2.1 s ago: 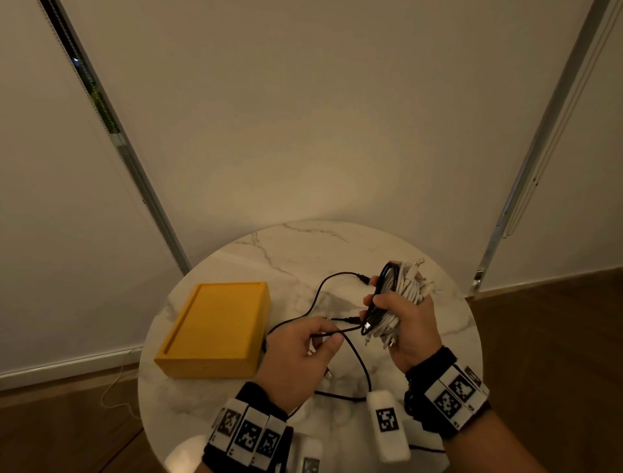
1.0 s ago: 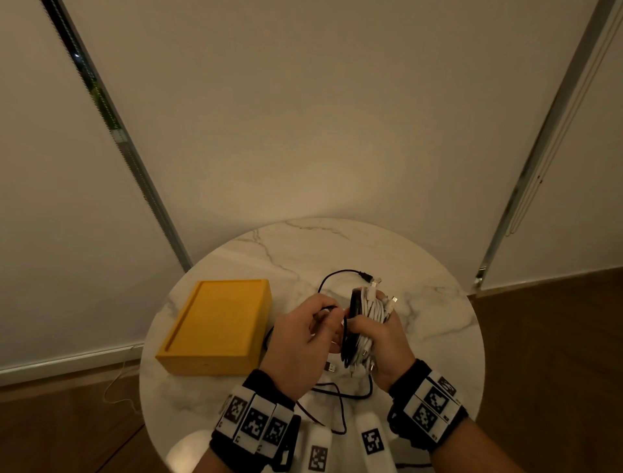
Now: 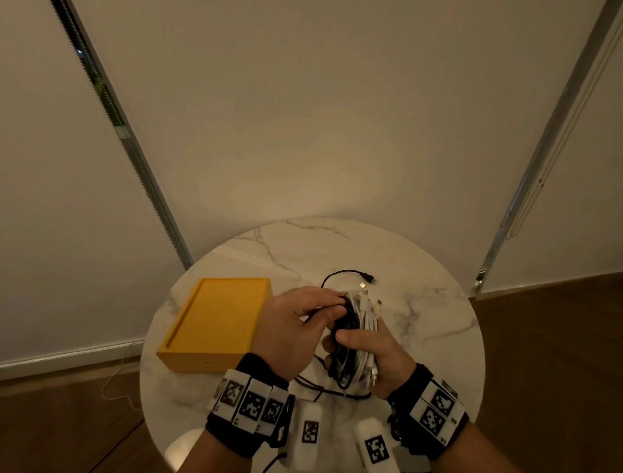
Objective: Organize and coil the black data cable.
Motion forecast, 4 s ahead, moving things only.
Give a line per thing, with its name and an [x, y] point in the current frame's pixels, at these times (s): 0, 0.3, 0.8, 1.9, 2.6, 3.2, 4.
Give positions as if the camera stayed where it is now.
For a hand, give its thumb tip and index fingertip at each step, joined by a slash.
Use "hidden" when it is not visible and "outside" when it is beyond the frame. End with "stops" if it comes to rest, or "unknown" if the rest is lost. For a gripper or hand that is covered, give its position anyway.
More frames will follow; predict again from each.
bundle of coiled cables, mostly white: [362, 334] [365, 337] [360, 339] [353, 337] [382, 317] [399, 311] [376, 306]
thin black data cable: [343, 341] [343, 342] [338, 344] [332, 349] [360, 316] [372, 316] [353, 332]
left hand: [336, 308]/[344, 300] [326, 306]/[334, 293] [327, 309]/[335, 296] [325, 313]/[327, 305] [358, 313]/[361, 278] [352, 343]/[359, 348] [341, 330]/[345, 339]
right hand: [332, 341]/[328, 320] [334, 348]/[323, 322] [331, 350]/[320, 324] [325, 341]/[319, 312] [360, 312]/[346, 293] [376, 308]/[381, 278] [349, 321]/[367, 288]

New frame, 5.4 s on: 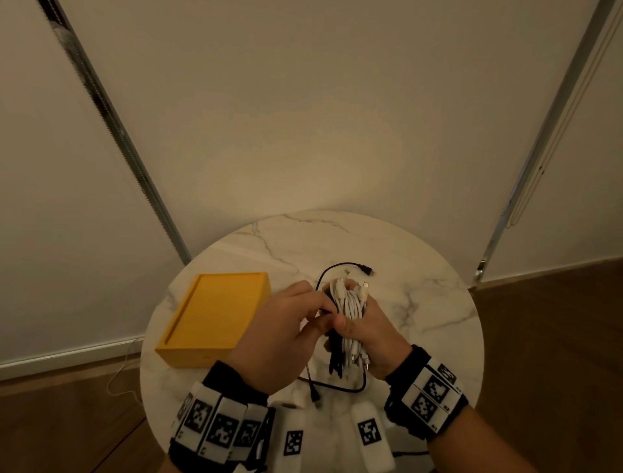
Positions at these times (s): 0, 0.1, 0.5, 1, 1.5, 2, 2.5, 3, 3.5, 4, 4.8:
bundle of coiled cables, mostly white: [352, 320] [355, 318] [372, 308] [354, 314] [352, 321] [358, 322] [353, 325] [360, 321] [354, 328] [359, 313] [395, 298]
thin black data cable: [335, 341] [336, 334] [352, 312] [333, 324] [330, 344] [334, 329] [329, 336] [337, 326] [330, 336] [336, 323] [380, 286]
left hand: [332, 316]/[336, 321] [335, 316]/[338, 320] [346, 332]/[351, 336] [337, 325]/[339, 322] [336, 311]/[330, 310] [319, 302]/[323, 279] [314, 291]/[318, 288] [317, 297]/[322, 289] [316, 296]/[326, 285] [317, 302]/[322, 282] [370, 345]/[368, 321]
right hand: [327, 313]/[327, 289] [330, 309]/[327, 288] [343, 289]/[343, 289] [333, 307]/[317, 303] [319, 331]/[307, 301] [330, 329]/[315, 294] [326, 330]/[306, 305] [334, 321]/[316, 300] [325, 333]/[310, 302] [331, 318]/[325, 302] [379, 268]/[385, 263]

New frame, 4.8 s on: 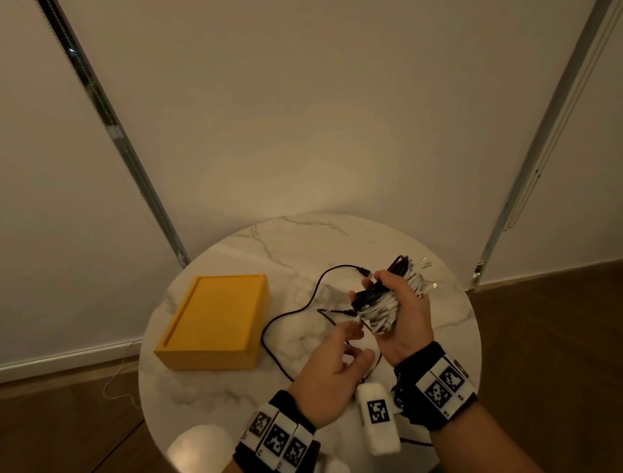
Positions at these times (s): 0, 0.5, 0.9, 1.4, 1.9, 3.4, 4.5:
bundle of coiled cables, mostly white: [392, 300] [383, 300] [370, 293] [357, 331] [344, 344] [351, 333] [347, 340]
thin black data cable: [378, 288] [361, 291] [352, 320] [340, 339] [326, 344] [327, 341] [330, 349]
left hand: [368, 347]/[366, 323] [338, 322]/[350, 314] [350, 344]/[350, 350] [335, 331]/[336, 330] [321, 323]/[317, 312] [319, 310]/[312, 315] [323, 313]/[333, 301]
right hand: [377, 270]/[383, 265] [357, 280]/[360, 273] [343, 304]/[368, 276] [330, 333]/[330, 324] [321, 332]/[309, 331] [317, 345]/[316, 301] [315, 346]/[311, 321]

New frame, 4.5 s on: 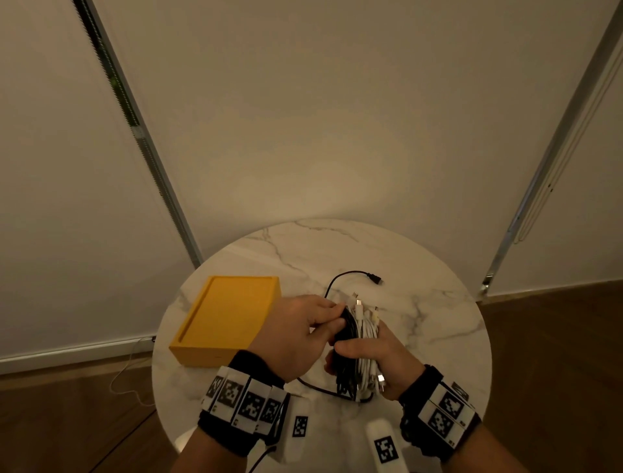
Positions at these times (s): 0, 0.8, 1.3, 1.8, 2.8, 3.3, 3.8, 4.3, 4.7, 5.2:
bundle of coiled cables, mostly white: [362, 343] [421, 330] [421, 332] [413, 322] [377, 336] [389, 326] [386, 325] [382, 323] [388, 315] [403, 302]
thin black data cable: [346, 351] [410, 322] [409, 325] [398, 320] hidden hidden hidden hidden hidden hidden
thick black data cable: [330, 285] [330, 285] [357, 315] [357, 283] [351, 326] [358, 325] [356, 320] [350, 331] [351, 335] [340, 336]
left hand: [340, 316]/[349, 304] [353, 299]/[334, 308] [347, 295]/[347, 288] [336, 274]/[350, 281] [349, 285]/[361, 303] [353, 293]/[363, 285] [361, 298]/[369, 285] [361, 297]/[361, 287] [353, 298]/[354, 296] [360, 343]/[355, 353]
right hand: [332, 347]/[327, 324] [402, 313]/[404, 316] [404, 318]/[398, 320] [393, 316]/[397, 300] [367, 328]/[343, 312] [371, 327]/[348, 307] [375, 326]/[344, 306] [375, 336]/[343, 314] [375, 305]/[351, 300] [373, 300]/[397, 275]

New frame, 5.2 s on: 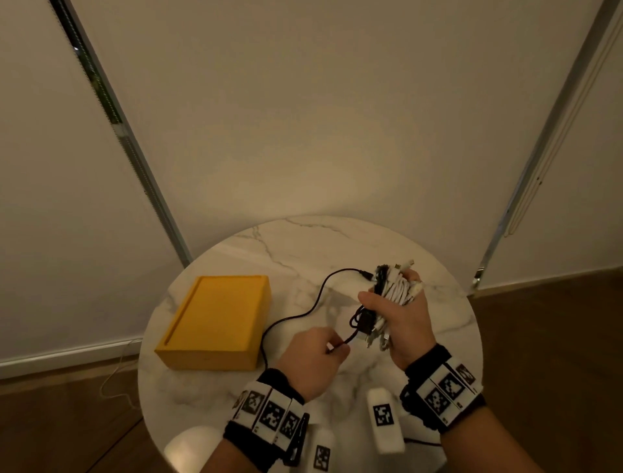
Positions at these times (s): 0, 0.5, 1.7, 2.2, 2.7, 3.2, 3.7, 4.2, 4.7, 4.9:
bundle of coiled cables, mostly white: [391, 298] [378, 312] [385, 307] [364, 320] [368, 322] [369, 326] [366, 327] [361, 331] [358, 319] [369, 279]
thick black data cable: [326, 336] [343, 331] [340, 320] [336, 325] [341, 329] [347, 327] [343, 335] [339, 348] [336, 338] [343, 297]
left hand: [349, 342]/[344, 351] [360, 338]/[357, 341] [354, 298]/[360, 313] [349, 298]/[340, 309] [358, 295]/[349, 295] [337, 294]/[342, 296] [342, 300]/[344, 299] [335, 298]/[343, 286] [331, 292]/[336, 277] [324, 294]/[338, 295]
right hand: [361, 297]/[386, 271] [352, 320]/[361, 288] [354, 302]/[376, 280] [331, 322]/[339, 284] [340, 322]/[335, 301] [350, 325]/[333, 310] [348, 326]/[333, 294] [336, 331]/[325, 320] [330, 318]/[324, 297] [344, 266]/[343, 264]

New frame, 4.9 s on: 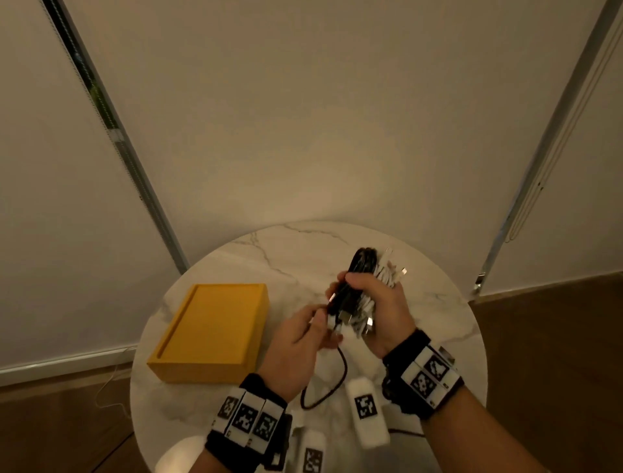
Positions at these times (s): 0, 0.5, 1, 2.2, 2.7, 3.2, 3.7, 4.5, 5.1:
bundle of coiled cables, mostly white: [370, 291] [347, 264] [345, 310] [343, 347] [343, 350] [348, 342] [351, 341] [359, 334] [363, 334]
thick black data cable: [343, 310] [330, 304] [329, 326] [322, 353] [321, 352] [327, 344] [328, 345] [341, 334] [340, 334]
left hand: [322, 307]/[337, 307] [317, 313]/[318, 313] [323, 336]/[324, 333] [323, 320]/[322, 315] [304, 310]/[319, 305] [310, 303]/[318, 301] [318, 303]/[324, 296] [348, 340]/[339, 286] [319, 318]/[331, 293]
right hand: [343, 278]/[343, 274] [326, 277]/[340, 242] [322, 322]/[331, 290] [320, 326]/[303, 317] [313, 350]/[307, 325] [331, 332]/[313, 321] [330, 345]/[312, 328] [340, 322]/[320, 318] [341, 329]/[323, 317]

